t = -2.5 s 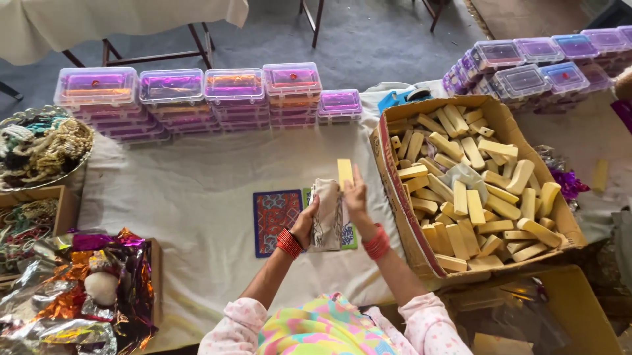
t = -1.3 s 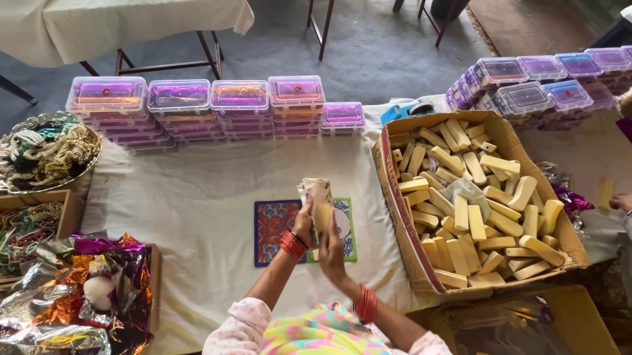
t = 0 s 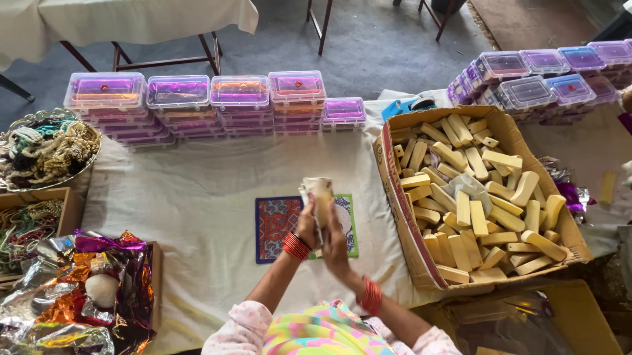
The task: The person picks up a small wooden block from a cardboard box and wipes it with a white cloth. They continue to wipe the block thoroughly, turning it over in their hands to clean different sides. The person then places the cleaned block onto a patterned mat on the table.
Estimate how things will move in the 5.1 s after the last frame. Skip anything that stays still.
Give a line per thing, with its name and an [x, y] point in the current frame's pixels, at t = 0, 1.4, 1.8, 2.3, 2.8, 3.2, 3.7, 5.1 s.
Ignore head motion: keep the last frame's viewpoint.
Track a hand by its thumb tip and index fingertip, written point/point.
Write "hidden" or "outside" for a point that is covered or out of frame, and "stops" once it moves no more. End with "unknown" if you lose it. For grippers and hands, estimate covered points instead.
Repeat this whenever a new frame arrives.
folded white cloth: [314, 202] [268, 273] [327, 249] [311, 251] [255, 253] [257, 243] [293, 207] [323, 228]
small wooden block with a dark streak: [323, 205] [328, 209] [337, 220] stops
small pale wooden block: hidden [322, 235] hidden hidden hidden [330, 232] [307, 207] [339, 185]
left hand: [310, 198]/[328, 199] [253, 261]/[267, 253] [324, 244]/[328, 242] [304, 247]/[313, 235] [251, 261]/[246, 240] [253, 241]/[256, 232] [299, 213]/[305, 204] [323, 212]/[331, 201]
right hand: [327, 227]/[334, 203] [324, 236]/[323, 228] [329, 258]/[326, 252] [338, 238]/[324, 239] [318, 247]/[317, 227] [329, 239]/[336, 218] [312, 226]/[314, 203] [336, 198]/[349, 177]

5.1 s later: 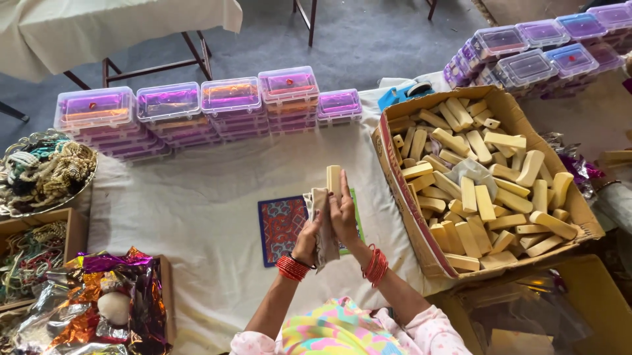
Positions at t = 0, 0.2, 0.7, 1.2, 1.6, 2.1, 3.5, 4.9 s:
folded white cloth: [321, 227] [302, 202] [308, 208] [315, 218] [322, 223] [308, 214] [306, 221] [314, 218]
small pale wooden block: [334, 182] [318, 213] [322, 205] [328, 194] [331, 191] [320, 211] [318, 218] [324, 207]
left hand: [319, 210]/[327, 199] [300, 200]/[314, 197] [311, 209]/[321, 203] [312, 209]/[326, 203] [319, 214]/[328, 204] [307, 209]/[323, 204] [308, 218]/[322, 220] [311, 218]/[326, 209]
right hand: [331, 196]/[343, 173] [318, 230]/[327, 204] [323, 220]/[333, 197] [329, 210]/[338, 184] [330, 204]/[337, 179] [325, 228]/[329, 202] [321, 237]/[320, 217] [325, 222]/[328, 202]

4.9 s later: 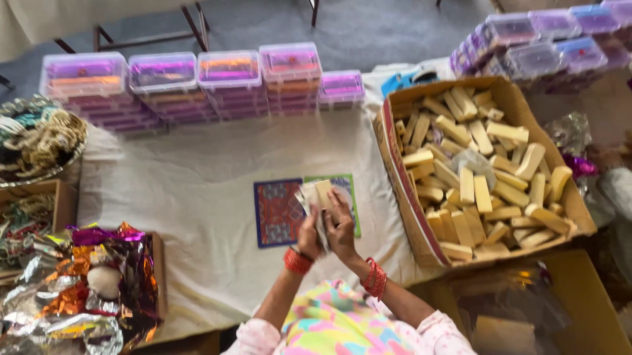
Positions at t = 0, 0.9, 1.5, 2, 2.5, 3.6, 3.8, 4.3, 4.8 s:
folded white cloth: [314, 205] [316, 202] [319, 206] [309, 194] [306, 196] [325, 214] [309, 198] [322, 211] [328, 213]
small pale wooden block: [325, 195] [329, 183] [331, 182] [319, 212] [321, 218] [346, 176] [323, 198] [332, 180] [335, 175]
left hand: [311, 205]/[326, 197] [315, 195]/[332, 193] [317, 199]/[333, 197] [302, 190]/[320, 188] [304, 193]/[320, 191] [318, 201]/[337, 203] [309, 194]/[327, 191] [323, 204]/[336, 196] [325, 202]/[338, 196]
right hand: [325, 210]/[329, 190] [331, 200]/[337, 177] [335, 202]/[341, 176] [323, 230]/[330, 205] [323, 235]/[332, 210] [346, 186]/[360, 167] [326, 215]/[334, 193] [336, 195]/[341, 174] [338, 187]/[341, 164]

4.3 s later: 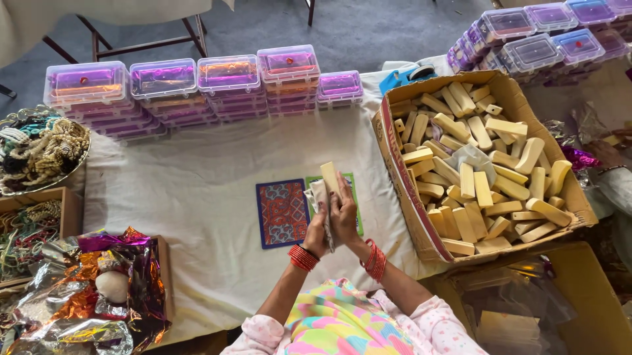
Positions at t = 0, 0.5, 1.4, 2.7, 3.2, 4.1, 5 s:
folded white cloth: [321, 209] [327, 211] [297, 199] [336, 224] [309, 188] [326, 205] [302, 182]
small pale wooden block: [330, 178] [332, 173] [307, 216] [342, 179] [323, 185] [336, 165] [312, 197]
left hand: [321, 202]/[334, 194] [324, 201]/[337, 193] [290, 194]/[308, 194] [329, 206]/[343, 204] [310, 181]/[329, 178] [320, 191]/[332, 186] [291, 179]/[312, 174]
right hand: [334, 193]/[339, 172] [336, 185]/[338, 162] [313, 229]/[312, 206] [344, 192]/[345, 172] [326, 205]/[332, 184] [336, 185]/[344, 162] [317, 222]/[318, 198]

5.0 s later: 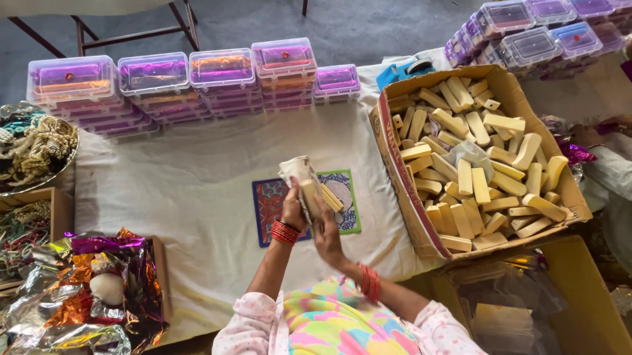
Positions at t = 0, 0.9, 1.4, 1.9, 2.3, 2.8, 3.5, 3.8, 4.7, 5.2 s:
folded white cloth: [299, 180] [312, 189] [326, 205] [315, 198] [305, 189] [308, 185] [307, 189] [322, 206] [305, 194] [307, 191]
small pale wooden block: [310, 196] [327, 182] [350, 166] [327, 193] [318, 207] [320, 201] [312, 213] [330, 171] [317, 207] [315, 217]
left hand: [289, 178]/[310, 172] [312, 183]/[331, 183] [318, 190]/[336, 188] [310, 192]/[331, 192] [303, 187]/[324, 185] [305, 185]/[323, 184] [295, 185]/[317, 184] [318, 195]/[333, 187] [297, 192]/[317, 190] [299, 188]/[320, 188]
right hand: [316, 221]/[316, 197] [333, 200]/[342, 179] [349, 178]/[361, 160] [331, 210]/[332, 193] [326, 220]/[327, 202] [325, 220]/[326, 198] [318, 227]/[319, 206] [332, 189]/[335, 168] [321, 223]/[321, 202] [320, 234]/[319, 210]

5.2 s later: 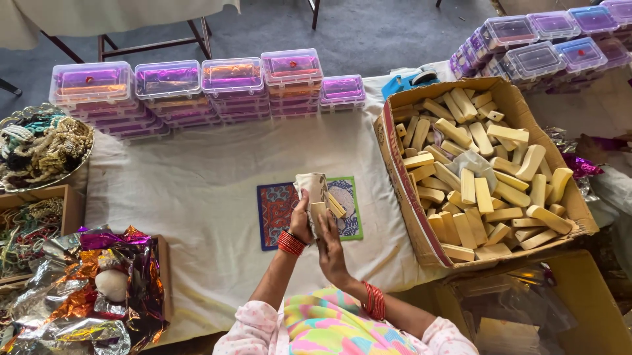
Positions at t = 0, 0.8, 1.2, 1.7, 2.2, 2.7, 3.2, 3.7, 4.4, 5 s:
folded white cloth: [311, 193] [327, 221] [308, 199] [307, 198] [315, 198] [328, 214] [318, 203] [304, 197] [319, 219] [302, 259]
small pale wooden block: [318, 218] [338, 184] [315, 219] [318, 218] [326, 205] [348, 177] [328, 193] [313, 217] [329, 192] [316, 199]
left hand: [303, 190]/[324, 190] [320, 206]/[339, 205] [298, 194]/[320, 196] [301, 195]/[323, 196] [311, 196]/[329, 195] [317, 198]/[338, 196] [314, 198]/[335, 197] [294, 191]/[315, 188] [307, 205]/[327, 205] [295, 244]/[308, 241]
right hand: [322, 236]/[322, 212] [336, 203]/[340, 180] [320, 237]/[321, 214] [320, 236]/[325, 213] [327, 224]/[336, 199] [353, 183]/[362, 166] [330, 204]/[333, 183] [317, 231]/[317, 208] [328, 201]/[335, 179] [341, 210]/[341, 195]

